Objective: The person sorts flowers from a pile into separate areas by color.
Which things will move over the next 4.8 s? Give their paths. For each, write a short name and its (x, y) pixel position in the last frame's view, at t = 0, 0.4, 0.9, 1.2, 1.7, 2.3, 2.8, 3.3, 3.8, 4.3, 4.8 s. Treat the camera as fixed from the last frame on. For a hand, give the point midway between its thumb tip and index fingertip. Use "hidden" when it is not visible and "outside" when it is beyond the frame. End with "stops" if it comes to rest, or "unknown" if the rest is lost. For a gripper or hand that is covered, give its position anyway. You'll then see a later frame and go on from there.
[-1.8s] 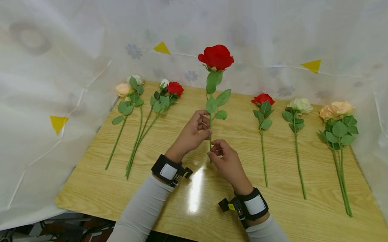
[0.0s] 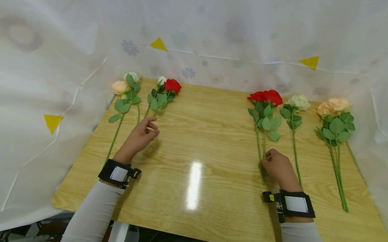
red rose: (154, 116) (154, 116) (154, 116) (154, 116) (156, 116) (163, 110) (185, 90) (199, 91) (205, 93) (236, 107) (268, 117)
left hand: (159, 124) (156, 124) (152, 125) (151, 124) (154, 121) (164, 112) (187, 105) (203, 107) (210, 111) (199, 117) (171, 120)
right hand: (266, 158) (267, 158) (270, 153) (263, 149) (248, 150) (248, 149) (235, 146) (207, 149) (212, 148) (240, 150) (272, 156)

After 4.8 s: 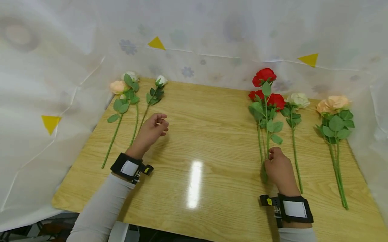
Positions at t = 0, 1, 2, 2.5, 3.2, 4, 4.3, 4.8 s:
red rose: (267, 116) (270, 124) stops
white rosebud with dark leaves: (144, 117) (144, 117) (146, 116) (159, 113) (202, 93) (227, 104) (263, 108) (309, 122)
left hand: (169, 120) (150, 124) (148, 114) (162, 113) (206, 107) (202, 110) (178, 112) (144, 116)
right hand: (271, 154) (271, 161) (248, 154) (244, 151) (205, 145) (231, 143) (266, 143) (310, 155)

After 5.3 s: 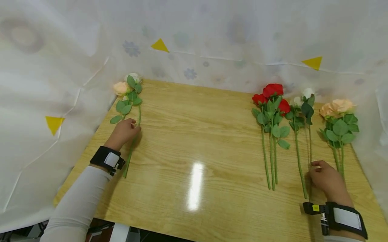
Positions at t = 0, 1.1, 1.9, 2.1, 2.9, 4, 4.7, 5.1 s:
open white rose: (139, 118) (140, 120) (153, 120) (161, 117) (189, 117) (203, 118) (281, 124) (311, 136)
left hand: (139, 124) (140, 123) (153, 121) (162, 121) (191, 125) (203, 124) (169, 132) (142, 123)
right hand: (315, 167) (307, 167) (309, 165) (308, 159) (233, 151) (213, 160) (281, 162) (320, 173)

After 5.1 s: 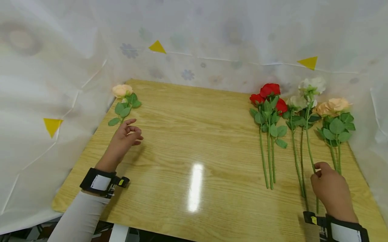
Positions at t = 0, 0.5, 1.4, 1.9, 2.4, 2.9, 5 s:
open white rose: (307, 134) (297, 138) stops
peach rose: (122, 120) (122, 120) (122, 120) (125, 120) (178, 111) (204, 103) hidden
left hand: (140, 124) (134, 124) (122, 125) (126, 125) (179, 114) (206, 113) unknown
right hand: (317, 171) (307, 172) (304, 164) (277, 149) (236, 137) (215, 125) unknown

